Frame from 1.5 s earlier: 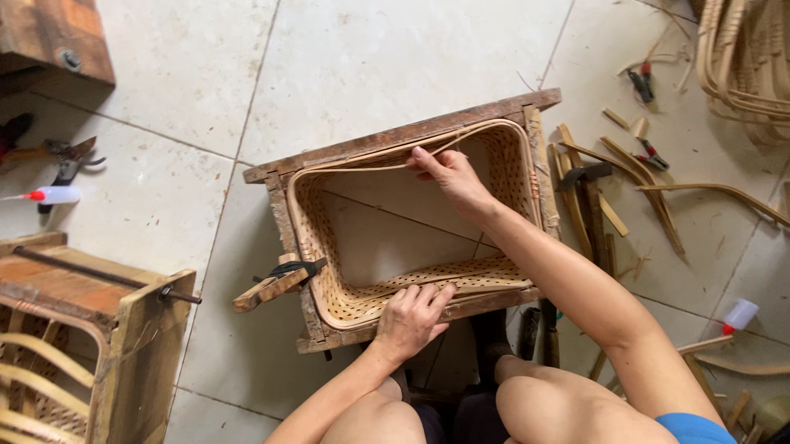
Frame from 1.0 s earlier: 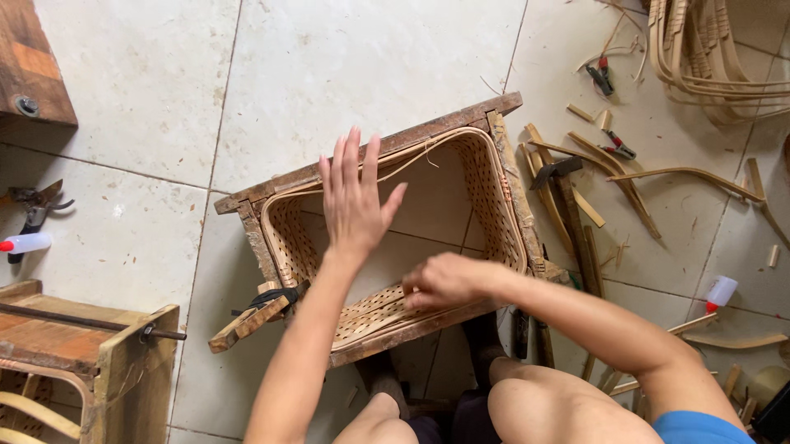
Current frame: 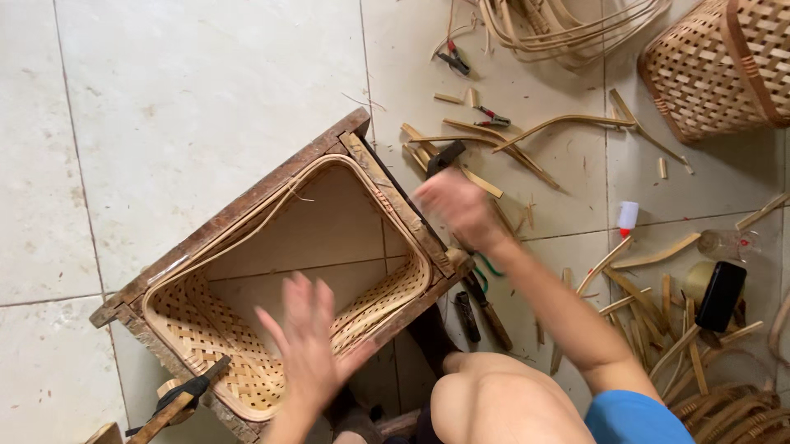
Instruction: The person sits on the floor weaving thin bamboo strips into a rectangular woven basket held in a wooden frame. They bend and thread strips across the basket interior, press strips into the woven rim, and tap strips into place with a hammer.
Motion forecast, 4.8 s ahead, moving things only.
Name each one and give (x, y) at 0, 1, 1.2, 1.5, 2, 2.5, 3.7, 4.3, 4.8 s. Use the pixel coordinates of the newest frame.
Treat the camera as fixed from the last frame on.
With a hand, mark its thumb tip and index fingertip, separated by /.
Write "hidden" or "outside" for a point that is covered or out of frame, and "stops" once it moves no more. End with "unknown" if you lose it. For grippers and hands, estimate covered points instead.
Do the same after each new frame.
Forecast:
woven basket in wooden frame: (286, 284) (214, 219) (216, 219) (259, 247) (273, 301) (263, 297) (278, 289) (278, 289) (281, 294)
long curved bamboo strip: (484, 141) (583, 144) (640, 194) (540, 263) hidden hidden (329, 262) (371, 293) (250, 233)
left hand: (363, 335)/(313, 285) (359, 251)/(330, 231) (349, 248)/(329, 238) (367, 303)/(359, 292) (391, 271)/(379, 254) (393, 279)/(392, 269) (377, 264)/(378, 260) (361, 261)/(364, 265) (360, 249)/(360, 250)
right hand: (429, 206)/(421, 205) (643, 156)/(654, 156) (701, 126)/(699, 108) (543, 73)/(481, 49) (169, 239)/(198, 218) (187, 223)/(219, 209) (241, 224)/(229, 199) (237, 224)/(236, 218) (240, 217)/(214, 183)

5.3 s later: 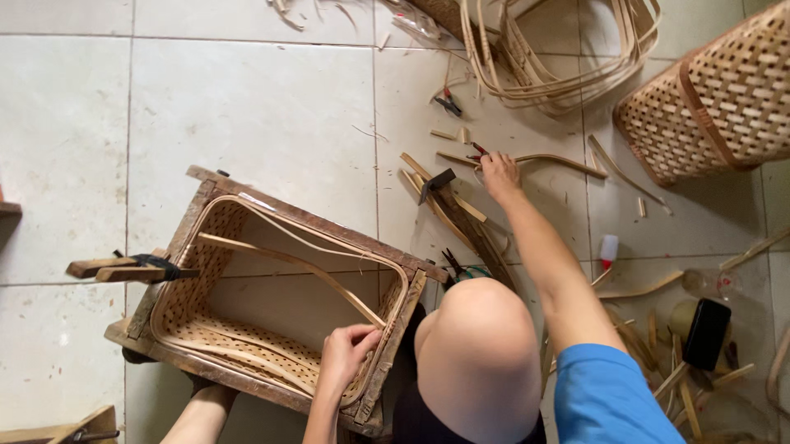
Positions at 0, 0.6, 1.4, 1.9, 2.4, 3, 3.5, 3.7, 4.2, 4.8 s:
woven basket in wooden frame: (278, 302) (278, 302) (278, 302) (278, 302) (278, 302) (278, 302) (281, 282) (272, 268) (287, 202) (294, 200)
long curved bamboo strip: (299, 263) (273, 236) stops
long curved bamboo strip: (546, 157) (124, 239) (296, 360) (271, 345) (224, 381) outside outside outside outside (161, 282)
left hand: (376, 331)/(375, 330) (371, 336)/(356, 308) (356, 315)/(365, 314) (346, 295)/(355, 304) (343, 293)/(342, 287) (178, 343)/(176, 322) outside outside outside outside/(108, 417)
right hand: (484, 161)/(478, 153) (162, 238)/(192, 229) (201, 273)/(206, 256) (229, 266)/(221, 248) (234, 258)/(230, 245) (358, 336)/(353, 309) (349, 386)/(318, 340) (350, 366)/(316, 322) (396, 250)/(374, 239) (368, 229)/(353, 212)

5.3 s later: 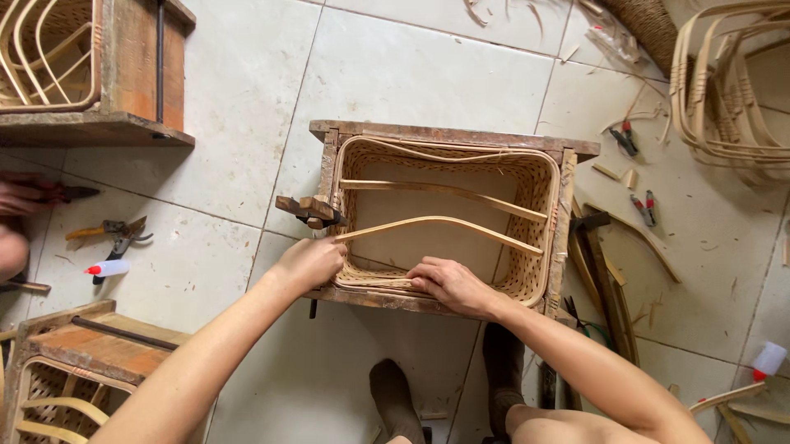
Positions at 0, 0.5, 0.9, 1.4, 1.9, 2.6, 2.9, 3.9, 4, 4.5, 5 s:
woven basket in wooden frame: (442, 222) (442, 223) (431, 228) (414, 278) (411, 279) (412, 273) (413, 272) (403, 276) (405, 276) (415, 272) (420, 271)
long curved bamboo strip: (438, 218) (439, 220) (444, 225) (447, 279) (436, 275) stops
short bamboo strip: hidden hidden hidden (647, 243) (647, 243) (647, 243) (647, 243) (611, 244) (607, 242) (607, 221) (551, 303)
hammer with wooden handle: (605, 274) (605, 274) (605, 274) (605, 274) (602, 282) (607, 403) (588, 400) (671, 335) stops
left hand: (328, 264)/(323, 268) (333, 261)/(324, 265) (420, 330)/(435, 281) (455, 382)/(454, 342) (474, 384)/(470, 340) (468, 379)/(470, 336) (469, 377)/(471, 337) (462, 381)/(467, 340) (464, 380)/(468, 338) (467, 377)/(474, 337) (474, 374)/(473, 344)
right hand: (414, 282)/(410, 276) (415, 285)/(409, 278) (511, 311)/(517, 301) (542, 344)/(533, 331) (591, 286)/(609, 265) (599, 415)/(591, 398) (585, 406)/(572, 385) (582, 272)/(602, 260) (572, 259)/(590, 244) (598, 214)/(599, 210) (534, 197)/(519, 204)

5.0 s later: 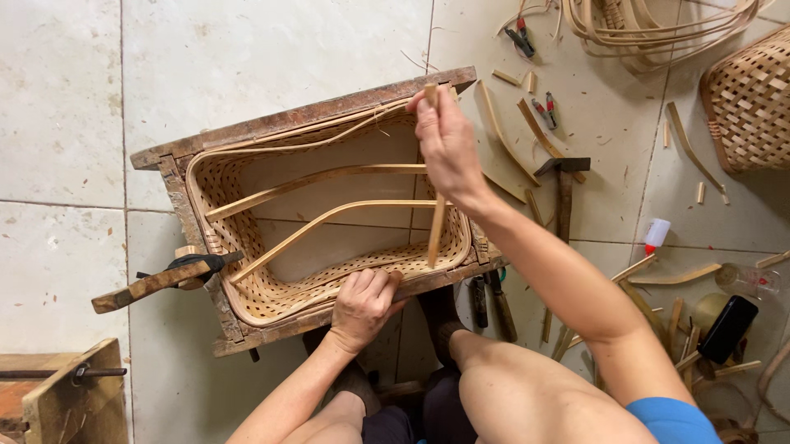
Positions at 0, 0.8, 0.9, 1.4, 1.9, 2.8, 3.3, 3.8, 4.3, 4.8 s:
short bamboo strip: (439, 203) (423, 209) (423, 208) (414, 211) (402, 186) stops
short bamboo strip: (543, 141) (543, 141) (543, 141) (543, 141) (542, 119) (384, 213) (385, 225) (389, 215) (380, 202) (377, 199)
left hand: (402, 302)/(395, 273) (356, 147)/(347, 124) (347, 133)/(342, 111) (343, 126)/(336, 116) (376, 300)/(359, 269) (376, 304)/(361, 286) (343, 174)/(326, 149) (319, 131)/(315, 122) (305, 134)/(300, 124) (282, 138)/(278, 134)
right hand: (424, 101)/(412, 113) (392, 115)/(395, 132) (390, 116)/(396, 132) (380, 133)/(379, 135) (512, 110)/(526, 82) (368, 112)/(361, 122) (356, 128)/(357, 135) (357, 139)/(357, 137) (331, 138)/(333, 109) (302, 132)/(289, 90)

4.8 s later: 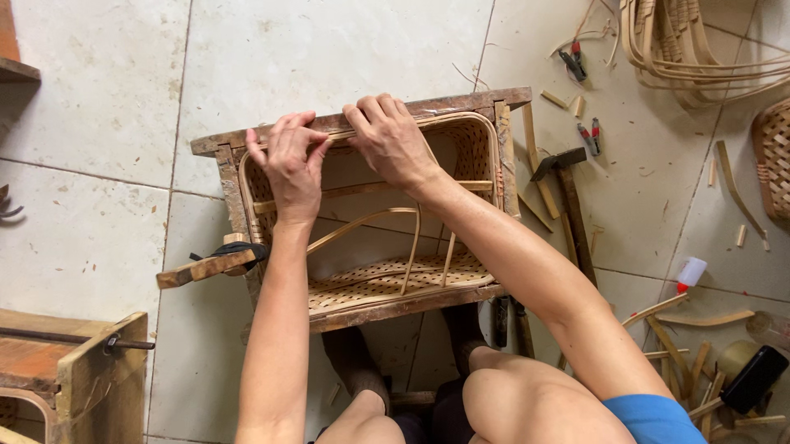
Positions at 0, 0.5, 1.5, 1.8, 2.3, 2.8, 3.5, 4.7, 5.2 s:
woven basket in wooden frame: (370, 215) (367, 219) (382, 219) (384, 216) (376, 220) (374, 220) (361, 234) (379, 222) (377, 223)
short bamboo strip: (533, 150) (534, 157) (388, 240) (390, 239) (389, 240) (388, 237) (371, 223) stops
short bamboo strip: (531, 207) (531, 207) (531, 207) (531, 207) (531, 207) (531, 207) (531, 207) (354, 256) (353, 256)
left hand: (329, 142)/(325, 137) (327, 146)/(320, 142) (383, 327)/(370, 303) (385, 325)/(370, 304) (341, 140)/(339, 133) (337, 141)/(336, 144) (306, 208)/(282, 167) (297, 169)/(306, 158) (301, 163)/(308, 153)
right hand: (351, 139)/(344, 97) (528, 103)/(549, 76) (380, 141)/(375, 142) (372, 144)/(370, 152) (371, 157)/(375, 147) (365, 166)/(362, 161) (549, 155)/(549, 140) (333, 163)/(327, 166) (325, 176)/(328, 176)

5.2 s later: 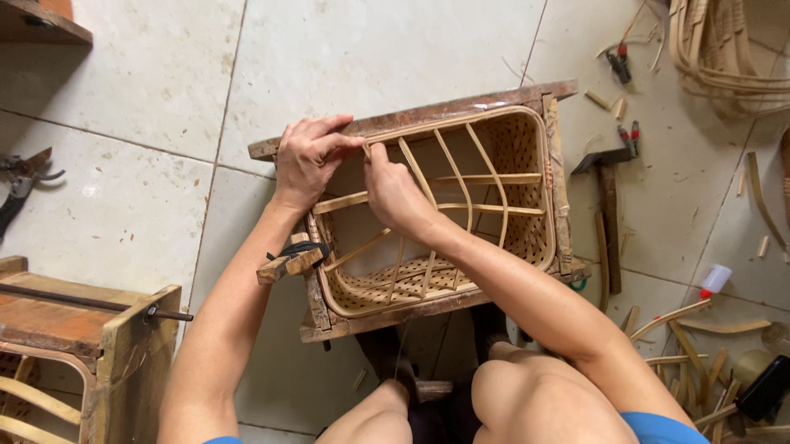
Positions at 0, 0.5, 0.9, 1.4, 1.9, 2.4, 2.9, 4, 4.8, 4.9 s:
woven basket in wooden frame: (428, 212) (429, 210) (426, 219) (413, 209) (426, 201) (424, 200) (423, 202) (413, 208) stops
short bamboo strip: (401, 244) (404, 237) (407, 216) stops
hammer with wooden handle: (610, 216) (610, 216) (610, 216) (606, 205) (583, 139) (419, 143) (488, 140) (607, 179) (559, 301) (539, 318)
left hand: (349, 150)/(358, 140) (348, 150)/(356, 138) (313, 161)/(330, 149) (306, 285)/(295, 269) (332, 273)/(307, 253) (332, 273)/(304, 254) (331, 281)/(302, 252) (325, 287)/(301, 258) (320, 283)/(298, 258) (313, 277)/(298, 257)
right hand: (372, 163)/(374, 164) (379, 173)/(379, 166) (449, 193)/(435, 167) (598, 201)/(615, 195) (568, 166)/(564, 161) (436, 164)/(428, 129) (499, 163)/(497, 130) (592, 202)/(606, 170) (565, 328)/(562, 290) (584, 340)/(555, 311)

